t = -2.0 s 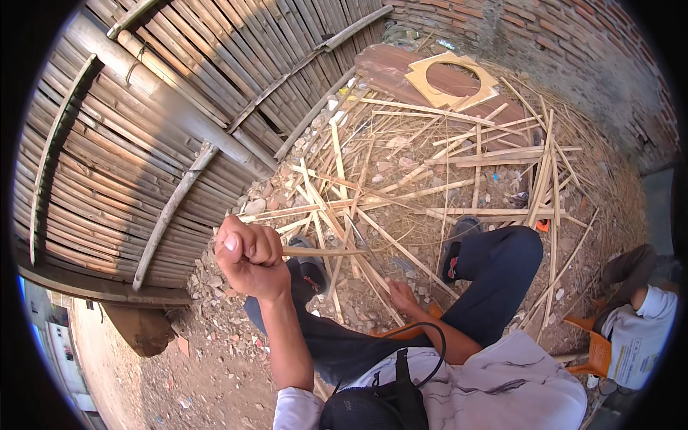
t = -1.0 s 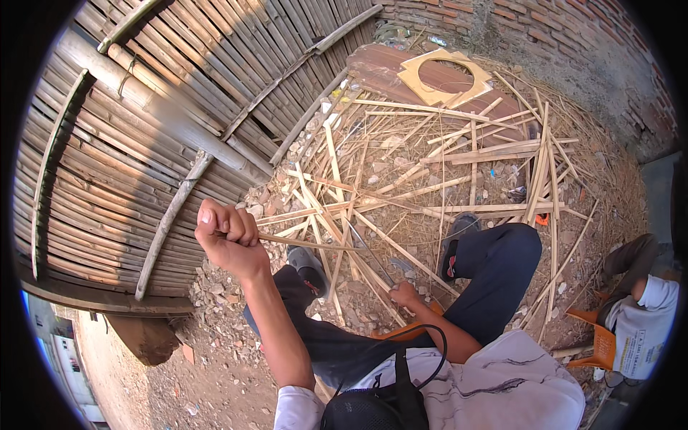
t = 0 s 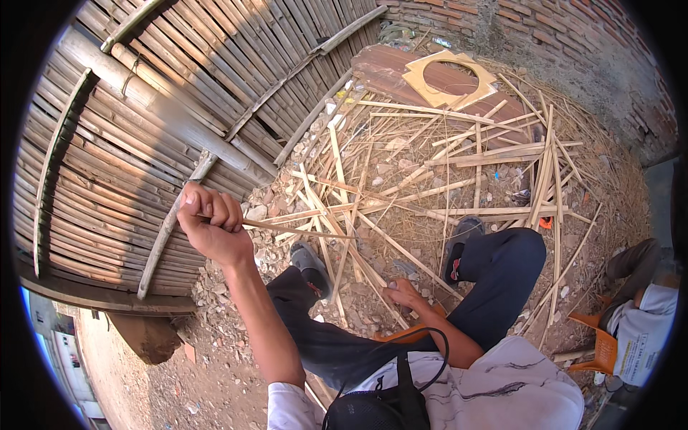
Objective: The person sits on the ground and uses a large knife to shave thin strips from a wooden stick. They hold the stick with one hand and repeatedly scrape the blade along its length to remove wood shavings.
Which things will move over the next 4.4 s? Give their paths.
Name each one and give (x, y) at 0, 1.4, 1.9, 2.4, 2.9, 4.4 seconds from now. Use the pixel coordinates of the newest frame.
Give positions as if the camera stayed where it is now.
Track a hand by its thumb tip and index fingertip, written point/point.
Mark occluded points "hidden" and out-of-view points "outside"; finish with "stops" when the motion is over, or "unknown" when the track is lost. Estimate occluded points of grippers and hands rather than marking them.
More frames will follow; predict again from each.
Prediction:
large machete knife: (378, 269) (359, 258) (380, 262) (331, 228) (343, 232) (343, 227)
long flat bamboo strip: (282, 229) (292, 220) (291, 220) (303, 222) (313, 227) (309, 221)
left hand: (187, 191)/(203, 212) (213, 171)/(228, 191) (208, 173)/(223, 193) (226, 189)/(239, 209) (236, 191)/(248, 214) (217, 174)/(248, 183)
right hand: (384, 290)/(388, 291) (380, 288)/(379, 289) (389, 287)/(388, 290) (345, 287)/(350, 291) (350, 286)/(354, 287) (355, 284)/(360, 286)

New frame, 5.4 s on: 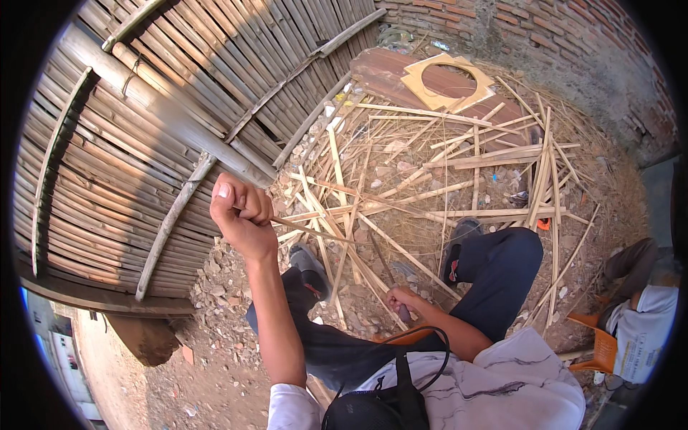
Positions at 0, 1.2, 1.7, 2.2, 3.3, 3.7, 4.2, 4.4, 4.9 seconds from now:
large machete knife: (385, 269) (424, 171) (456, 135) (451, 115) (329, 216) (316, 255) (315, 267) (310, 268) (308, 242)
long flat bamboo strip: (298, 227) (317, 286) (332, 265) (339, 237) (334, 200) (358, 194) stops
left hand: (220, 183)/(237, 203) (179, 414)/(196, 421) (207, 406)/(215, 409) (234, 373)/(230, 359) (347, 266)/(353, 277) (355, 260)/(363, 273) (359, 261)/(361, 264) (362, 262)/(365, 263) (363, 261)/(358, 259)
right hand: (386, 297)/(389, 300) (397, 215)/(411, 221) (417, 172)/(435, 187) (416, 148)/(432, 156) (383, 239)/(401, 216) (369, 268)/(384, 242) (366, 274)/(383, 250) (364, 275)/(383, 253) (366, 254)/(386, 233)

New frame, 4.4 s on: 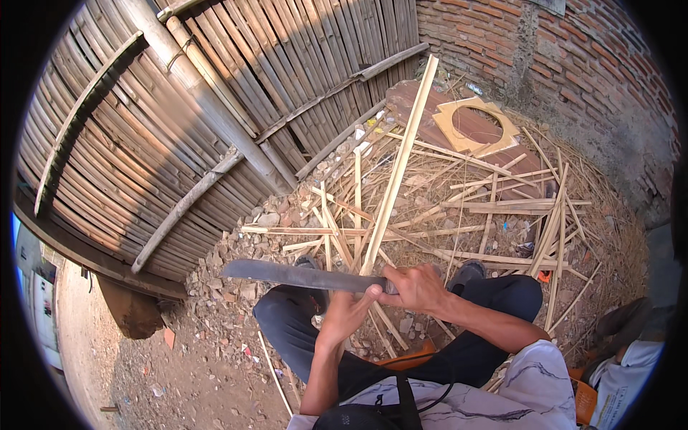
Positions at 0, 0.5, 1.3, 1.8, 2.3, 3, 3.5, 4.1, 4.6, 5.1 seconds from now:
large machete knife: (323, 279) (325, 254) (326, 257) (330, 242) (341, 221) (335, 262) (378, 203) (400, 175) (387, 185) (454, 150)
long flat bamboo strip: (382, 220) (382, 220) (375, 216) (374, 218) (378, 223) (384, 225) (377, 247) (368, 252) (373, 253) (361, 243)
left hand: (374, 283)/(374, 285) (375, 282)/(370, 279) (371, 288)/(372, 295) (366, 298)/(367, 310) (355, 303)/(355, 330) (349, 319)/(348, 345) (334, 342)/(331, 366) (331, 345)/(328, 366) (333, 349)/(329, 370) (323, 342)/(322, 362)
right hand: (373, 295)/(394, 278) (379, 275)/(400, 260) (375, 278)/(397, 261) (378, 272)/(397, 258) (387, 256)/(405, 246) (387, 266)/(407, 249) (416, 227)/(433, 222) (426, 200)/(440, 202) (426, 206)/(436, 203) (467, 174)/(472, 197)

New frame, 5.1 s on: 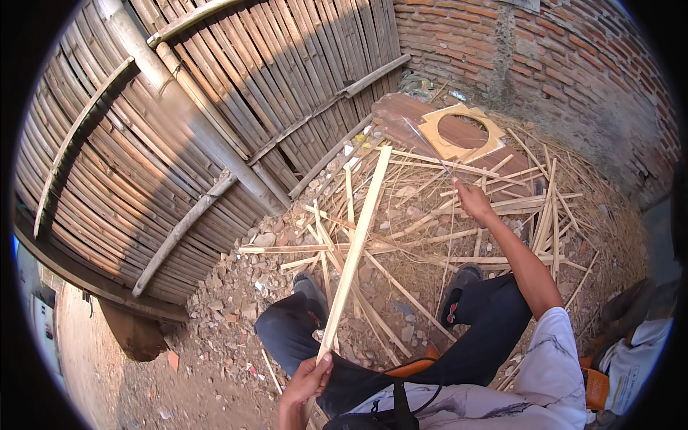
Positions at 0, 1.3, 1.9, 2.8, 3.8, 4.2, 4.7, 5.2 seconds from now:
large machete knife: (439, 159) (406, 220) (422, 172) (317, 279) (322, 268) (312, 281) (308, 288) (310, 290)
long flat bamboo strip: (355, 256) (336, 244) (328, 233) (360, 223) (365, 231) (367, 224) (373, 218) (376, 216)
left hand: (325, 353)/(326, 373) (318, 325)/(317, 334) (312, 326)/(318, 341) (360, 299)/(355, 301) (350, 301)/(350, 303) (368, 300)/(354, 289) (372, 299)/(365, 297) (374, 301)/(371, 294)
right hand: (453, 181)/(460, 203) (428, 233)/(441, 222) (438, 194)/(455, 202) (368, 287)/(385, 270) (372, 285)/(392, 272) (364, 298)/(381, 284) (362, 299)/(383, 283) (363, 298)/(387, 278)

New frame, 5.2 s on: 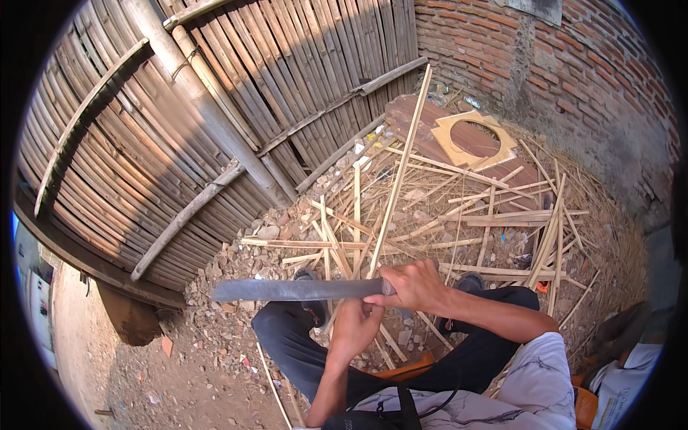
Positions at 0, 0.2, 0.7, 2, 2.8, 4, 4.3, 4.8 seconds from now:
large machete knife: (314, 289) (314, 287) (314, 289) (316, 270) (362, 189) (400, 174) (333, 251) (362, 203)
long flat bamboo strip: (387, 218) (386, 218) (380, 221) (380, 224) (382, 235) (405, 231) (379, 231) (389, 239)
left hand: (378, 305)/(375, 298) (376, 303)/(376, 294) (369, 301)/(370, 296) (361, 322)/(362, 334) (345, 342)/(352, 354) (362, 319)/(369, 335) (358, 303)/(360, 323) (362, 318)/(363, 339)
right hand: (368, 302)/(393, 283) (367, 302)/(395, 283) (364, 301)/(393, 282) (373, 280)/(396, 264) (403, 225)/(418, 233) (406, 227)/(416, 243) (387, 272)/(406, 259) (402, 236)/(415, 235)

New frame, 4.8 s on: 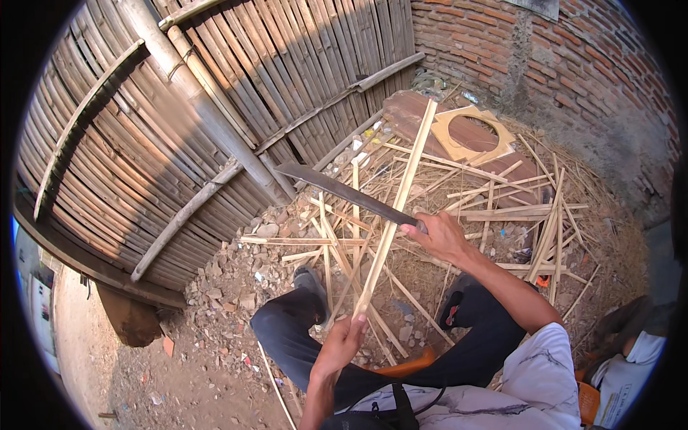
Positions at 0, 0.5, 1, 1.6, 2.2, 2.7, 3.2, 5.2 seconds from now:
large machete knife: (360, 199) (349, 208) (320, 267) (350, 196) (338, 213) (322, 256) (317, 259) (321, 295)
long flat bamboo strip: (388, 234) (384, 230) (381, 224) (384, 226) (379, 217) (381, 219) (376, 217) (376, 227)
left hand: (362, 314)/(364, 335) (360, 315)/(362, 337) (359, 302)/(360, 327) (355, 318)/(352, 340) (349, 313)/(349, 338) (369, 308)/(363, 311) (370, 308)/(362, 310) (376, 305)/(361, 299)
right hand: (401, 231)/(414, 230) (398, 233)/(417, 234) (375, 284)/(397, 271) (398, 235)/(410, 232) (396, 243)/(413, 239) (378, 278)/(398, 265) (370, 283)/(390, 268) (385, 298)/(386, 285)

